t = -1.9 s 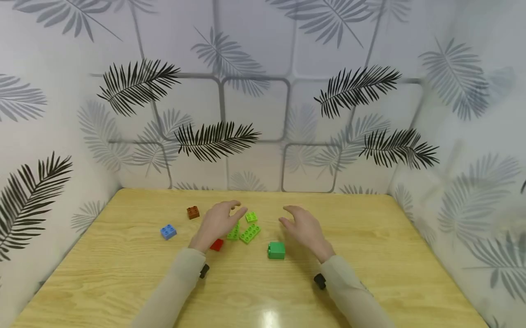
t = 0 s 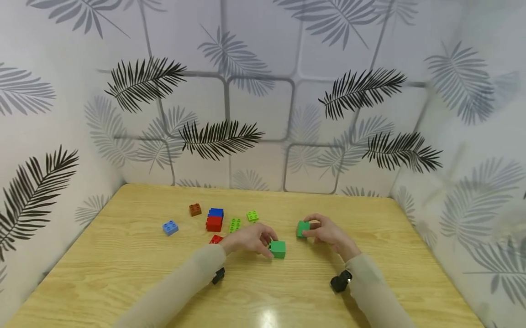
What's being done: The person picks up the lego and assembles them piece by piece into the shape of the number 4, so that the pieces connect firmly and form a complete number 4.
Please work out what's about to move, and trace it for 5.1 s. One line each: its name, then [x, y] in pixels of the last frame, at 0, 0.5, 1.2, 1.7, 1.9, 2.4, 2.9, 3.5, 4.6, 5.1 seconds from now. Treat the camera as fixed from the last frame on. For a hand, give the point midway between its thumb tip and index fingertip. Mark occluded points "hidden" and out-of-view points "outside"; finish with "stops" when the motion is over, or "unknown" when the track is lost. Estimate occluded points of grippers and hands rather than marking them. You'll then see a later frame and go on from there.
green lego brick: [278, 249] [277, 246] [271, 233] [271, 223] [272, 222] [277, 222] [280, 224] stops
green lego brick: [303, 229] [294, 232] [288, 234] [282, 234] stops
left hand: [276, 242] [274, 237] [270, 226] [270, 218] [271, 217] [277, 217] [283, 218] [284, 220] [282, 223] [264, 219]
right hand: [300, 222] [293, 224] [288, 223] [281, 226] [281, 226] [282, 226] [280, 226] [280, 228] [283, 216] [282, 216]

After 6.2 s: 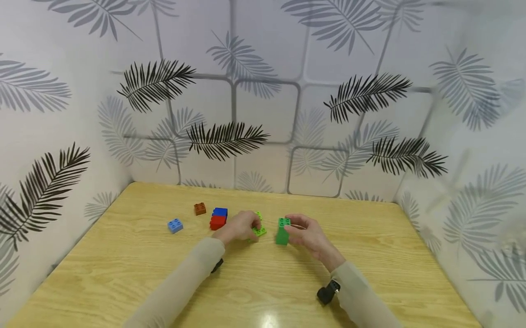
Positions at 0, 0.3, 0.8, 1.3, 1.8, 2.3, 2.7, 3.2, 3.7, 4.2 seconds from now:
long lime green lego plate: [259, 231] [260, 231] [267, 219] [275, 217] [280, 219] stops
left hand: [260, 230] [261, 228] [270, 217] [279, 211] [284, 214] stops

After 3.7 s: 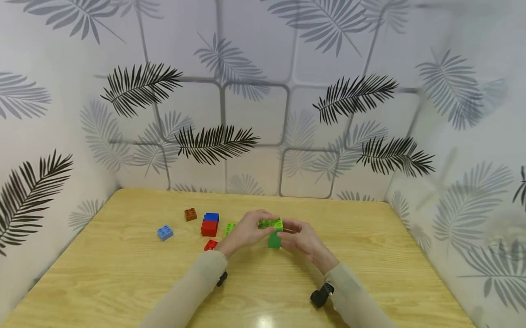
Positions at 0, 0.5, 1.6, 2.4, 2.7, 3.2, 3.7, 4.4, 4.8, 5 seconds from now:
long lime green lego plate: [229, 229] [229, 229] [229, 229] [229, 229] [229, 229] [229, 229] [233, 233] [237, 226] [238, 219] [241, 218]
left hand: [278, 218] [279, 219] [278, 220] [260, 220] [248, 217] [241, 226] [241, 228] [246, 225] [249, 218] [252, 216]

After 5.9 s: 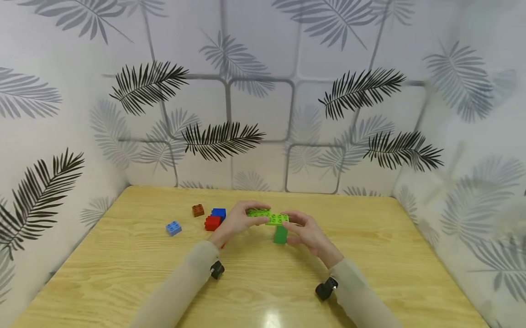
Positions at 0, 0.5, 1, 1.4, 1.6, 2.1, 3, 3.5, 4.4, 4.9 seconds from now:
left hand: [271, 210] [278, 212] [276, 210] [277, 210] [277, 210] [277, 208] [257, 206] [255, 211] [235, 229] [228, 238]

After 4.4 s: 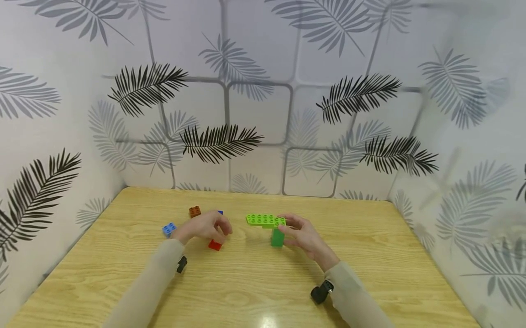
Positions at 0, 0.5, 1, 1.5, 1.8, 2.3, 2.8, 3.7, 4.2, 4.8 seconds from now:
flat red lego plate: [215, 245] [218, 243] [225, 236] [237, 222] [243, 224] [250, 226] [252, 225] [253, 223] [256, 227] [256, 226]
left hand: [232, 232] [225, 240] [231, 234] [245, 219] [251, 219] [258, 219] [262, 217] [264, 218] [265, 213] [264, 213]

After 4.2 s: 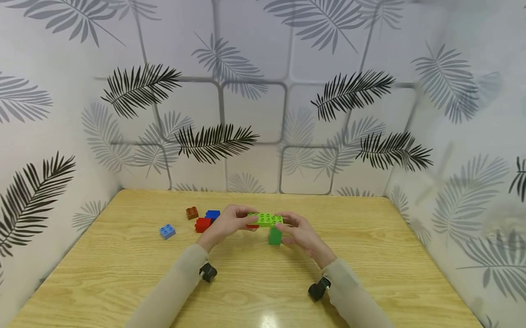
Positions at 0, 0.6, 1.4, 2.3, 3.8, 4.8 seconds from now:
small square lime green lego plate: hidden hidden hidden hidden [240, 226] [243, 204]
left hand: [261, 212] [261, 212] [253, 209] [248, 212] [243, 222] [249, 200]

